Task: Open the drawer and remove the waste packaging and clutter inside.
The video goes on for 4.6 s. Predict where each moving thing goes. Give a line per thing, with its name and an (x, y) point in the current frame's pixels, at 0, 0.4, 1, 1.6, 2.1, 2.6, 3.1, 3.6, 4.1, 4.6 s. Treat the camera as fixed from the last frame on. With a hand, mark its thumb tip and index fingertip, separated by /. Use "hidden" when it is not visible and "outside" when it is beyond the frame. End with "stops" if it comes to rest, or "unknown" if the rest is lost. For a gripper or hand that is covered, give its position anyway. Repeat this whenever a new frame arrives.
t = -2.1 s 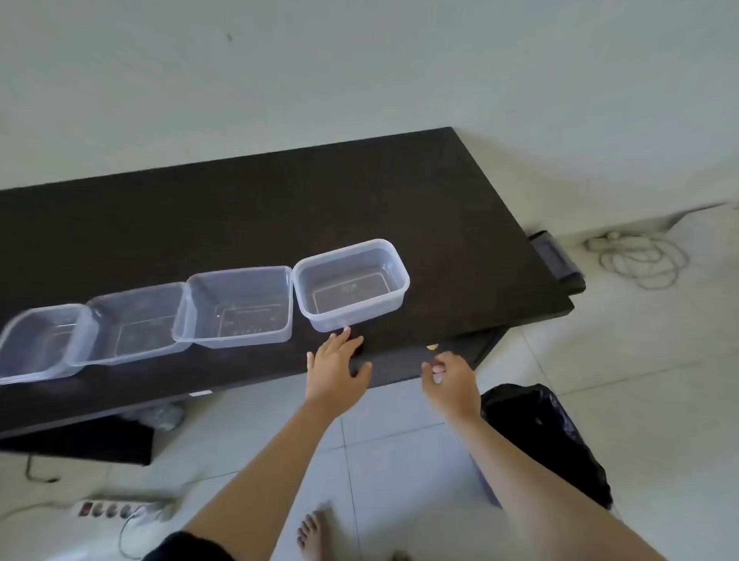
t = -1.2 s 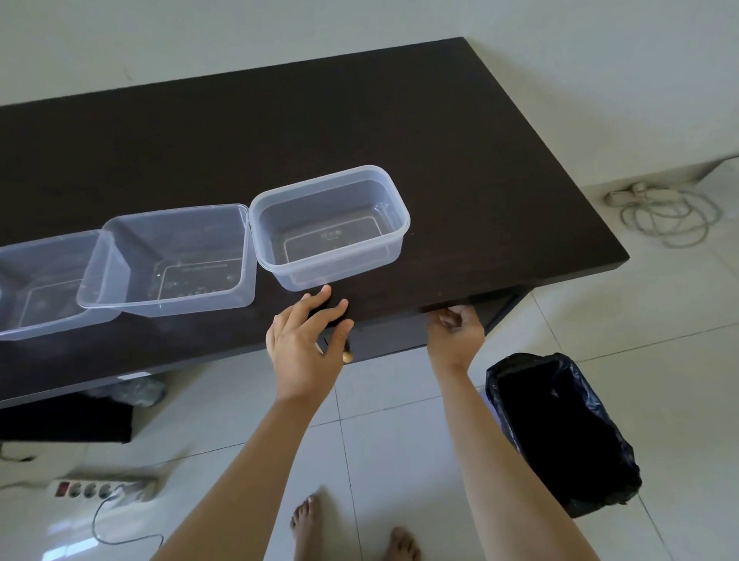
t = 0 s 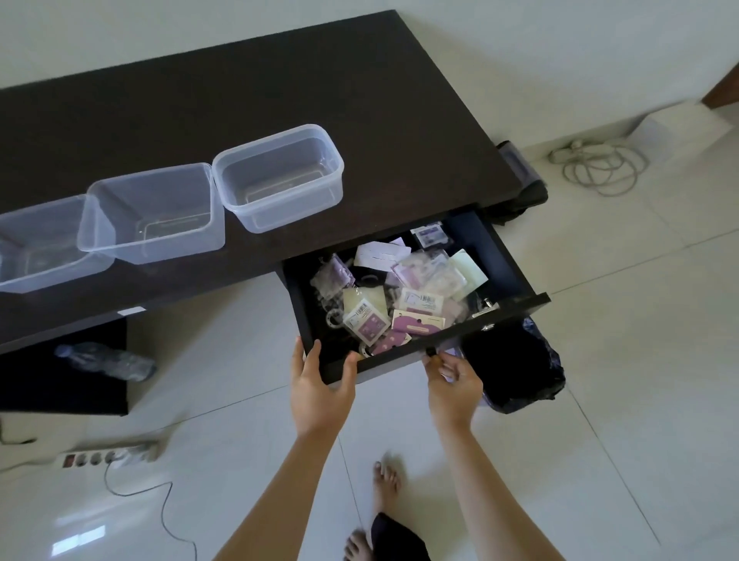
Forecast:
black desk drawer: (410, 295) (416, 312) stops
bunch of clear and purple wrappers: (425, 291) (425, 291) (425, 291) (424, 333) (412, 348) (418, 330) (466, 292) (570, 268) (546, 332) (502, 354)
small purple-labelled wrapper: (366, 322) (366, 322) (366, 322) (401, 333) (398, 337) (384, 330) (437, 289) (639, 231) (599, 324) hidden
left hand: (353, 354)/(319, 338) (363, 387)/(328, 366) (369, 402)/(335, 377) (422, 368)/(356, 317) (385, 372)/(368, 333) (362, 359)/(366, 346) (422, 311)/(418, 302) (586, 262)/(571, 262) (557, 355)/(554, 360) (527, 376)/(483, 348)
right hand: (429, 356)/(436, 353) (439, 385)/(446, 383) (461, 395)/(473, 388) (428, 358)/(433, 279) (429, 346)/(425, 326) (432, 322)/(429, 303) (480, 279)/(486, 264) (609, 242)/(625, 240) (572, 325)/(587, 311) (512, 347)/(524, 315)

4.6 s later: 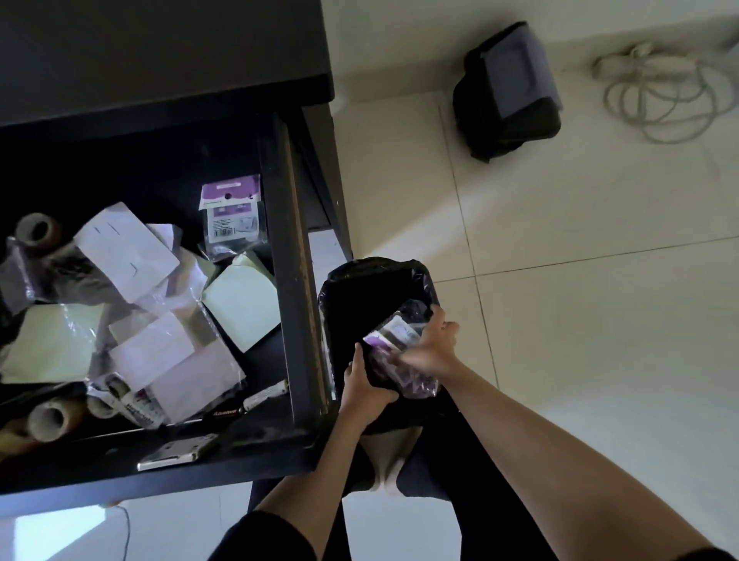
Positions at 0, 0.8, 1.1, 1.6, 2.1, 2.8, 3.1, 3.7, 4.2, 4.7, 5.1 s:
white card and plastic packaging: (126, 251) (126, 251) (126, 251) (126, 251) (153, 233) (139, 200) (114, 241) (129, 347) (146, 298) (266, 224) (566, 281)
clear packet with purple header: (18, 278) (18, 278) (18, 278) (18, 278) (47, 266) outside outside (27, 336) (30, 321) (54, 277) (367, 308)
purple packet with barcode: (232, 215) (232, 215) (232, 215) (232, 215) (232, 225) (233, 230) (230, 260) (233, 278) (236, 292) (373, 233) hidden
left hand: (395, 397)/(358, 342) (396, 449)/(390, 407) (165, 398)/(182, 372) (78, 307)/outside (83, 297)/(63, 237) outside outside (94, 376)/(29, 291) (3, 360)/(27, 327) (35, 339)/(12, 298) (431, 401)/(305, 299)
right hand: (387, 353)/(429, 307) (430, 347)/(418, 325) (275, 308)/(253, 298) (116, 270)/(188, 186) (152, 266)/(203, 242) (173, 240)/(195, 247) (141, 288)/(174, 269) (147, 379)/(183, 338) (169, 333)/(199, 300) (287, 276)/(331, 190) (540, 337)/(598, 278)

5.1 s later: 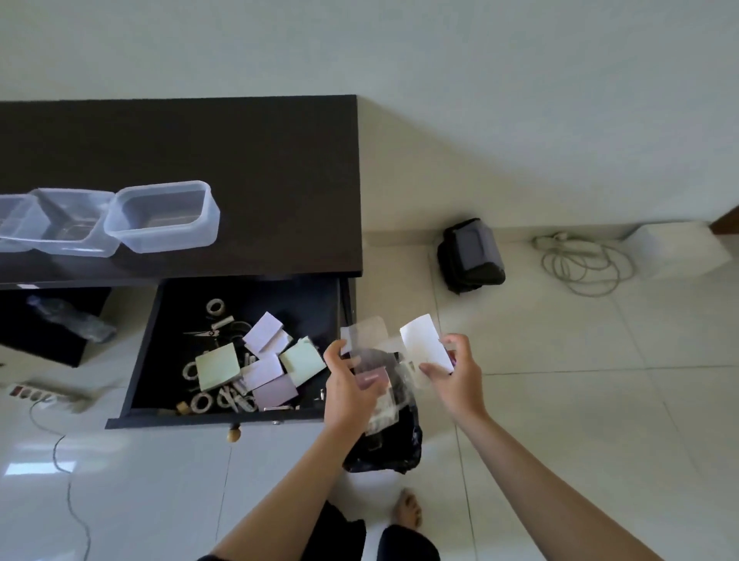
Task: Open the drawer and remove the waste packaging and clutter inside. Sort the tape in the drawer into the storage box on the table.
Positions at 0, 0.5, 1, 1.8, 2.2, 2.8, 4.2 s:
white card and plastic packaging: (425, 345) (426, 384) (396, 394) hidden hidden hidden hidden
clear packet with purple header: (366, 347) (395, 378) (367, 406) (365, 415) (365, 415) hidden hidden
pale green sticky note pad: (217, 367) (217, 367) (217, 367) (217, 367) (217, 367) (206, 362) (228, 315)
left hand: (383, 381)/(348, 342) (395, 409)/(392, 353) (376, 419)/(374, 409) (397, 420)/(387, 398) (316, 391)/(319, 384) (191, 369)/(188, 359) (209, 410)/(208, 373)
right hand: (423, 366)/(439, 347) (423, 401)/(428, 390) (402, 415)/(397, 400) (412, 405)/(408, 392) (351, 381)/(343, 375) (234, 377)/(239, 370) (218, 406)/(232, 392)

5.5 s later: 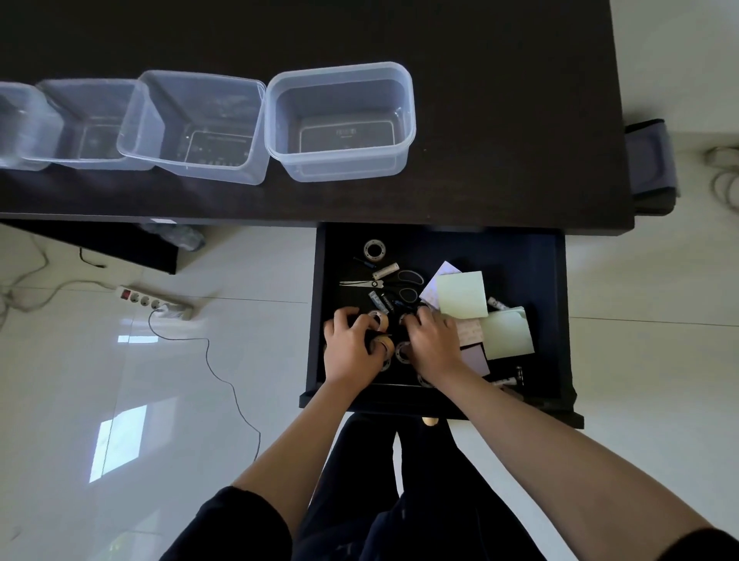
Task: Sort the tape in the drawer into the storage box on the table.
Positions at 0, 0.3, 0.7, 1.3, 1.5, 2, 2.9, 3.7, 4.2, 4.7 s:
pair of small tape rolls: (380, 333) (383, 330) (382, 324) (385, 326) (386, 325) (401, 311) (168, 271) outside outside outside
pair of small tape rolls: (405, 350) (405, 348) (404, 341) (419, 318) (418, 320) (425, 311) (219, 246) outside outside outside
left hand: (377, 341)/(372, 325) (379, 337)/(375, 322) (380, 332)/(377, 317) (383, 331)/(379, 315) (384, 329)/(380, 313) (398, 319)/(392, 301) (162, 280)/(164, 268) outside outside outside
right hand: (421, 370)/(414, 339) (407, 349)/(409, 324) (404, 345)/(413, 327) (435, 330)/(430, 316) (432, 336)/(420, 318) (431, 323)/(429, 311) (222, 255)/(212, 249) outside outside outside

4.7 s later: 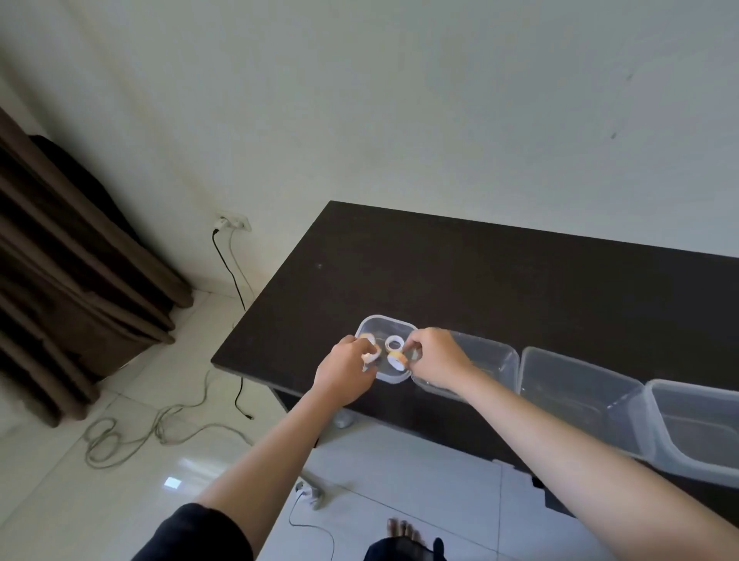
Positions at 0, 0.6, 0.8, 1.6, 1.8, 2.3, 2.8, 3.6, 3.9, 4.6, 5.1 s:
small clear tape rolls: (686, 547) (686, 547) (686, 547) (686, 547) (688, 547) outside outside outside outside outside outside
left hand: (373, 364)/(374, 350) outside/(494, 549) outside outside outside/(704, 560) outside outside outside outside outside outside
right hand: (408, 361)/(402, 353) outside outside outside outside outside outside outside outside outside outside

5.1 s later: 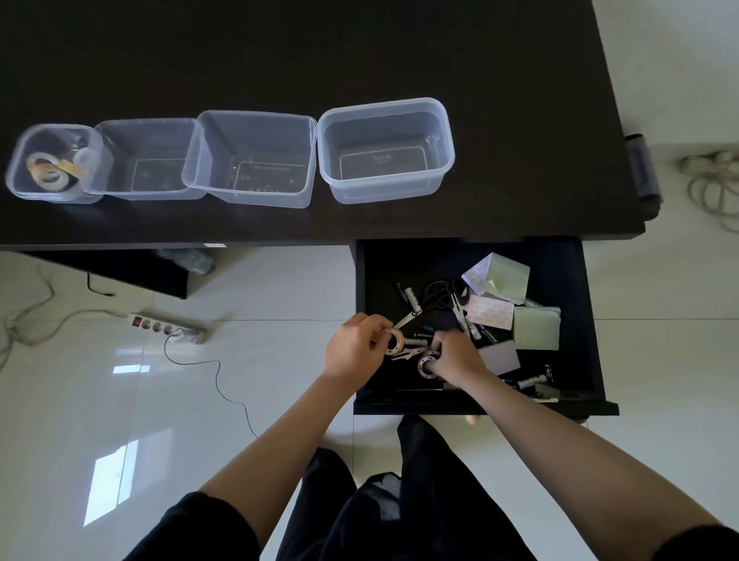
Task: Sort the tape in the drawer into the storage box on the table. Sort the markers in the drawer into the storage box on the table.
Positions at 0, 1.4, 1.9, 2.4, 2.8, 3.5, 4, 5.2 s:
small clear tape rolls: (393, 341) (4, 191) (39, 170) (31, 186) (31, 186) hidden hidden hidden
small clear tape rolls: (428, 365) (13, 173) (36, 148) outside outside hidden hidden hidden
bunch of black and white markers: (413, 348) (413, 348) (413, 348) (413, 348) (413, 348) (413, 348) (413, 348) (429, 367)
left hand: (385, 332)/(390, 324) outside (44, 165)/(37, 145) (31, 205)/(21, 181) (109, 321)/(113, 290) (401, 357)/(405, 335) (427, 351)/(420, 312) (416, 380)/(418, 342)
right hand: (429, 364)/(434, 353) (22, 176)/(32, 162) (44, 146)/(37, 134) (38, 174)/(27, 154) (125, 307)/(129, 284) (426, 378)/(428, 368) (459, 362)/(454, 347) (448, 388)/(446, 352)

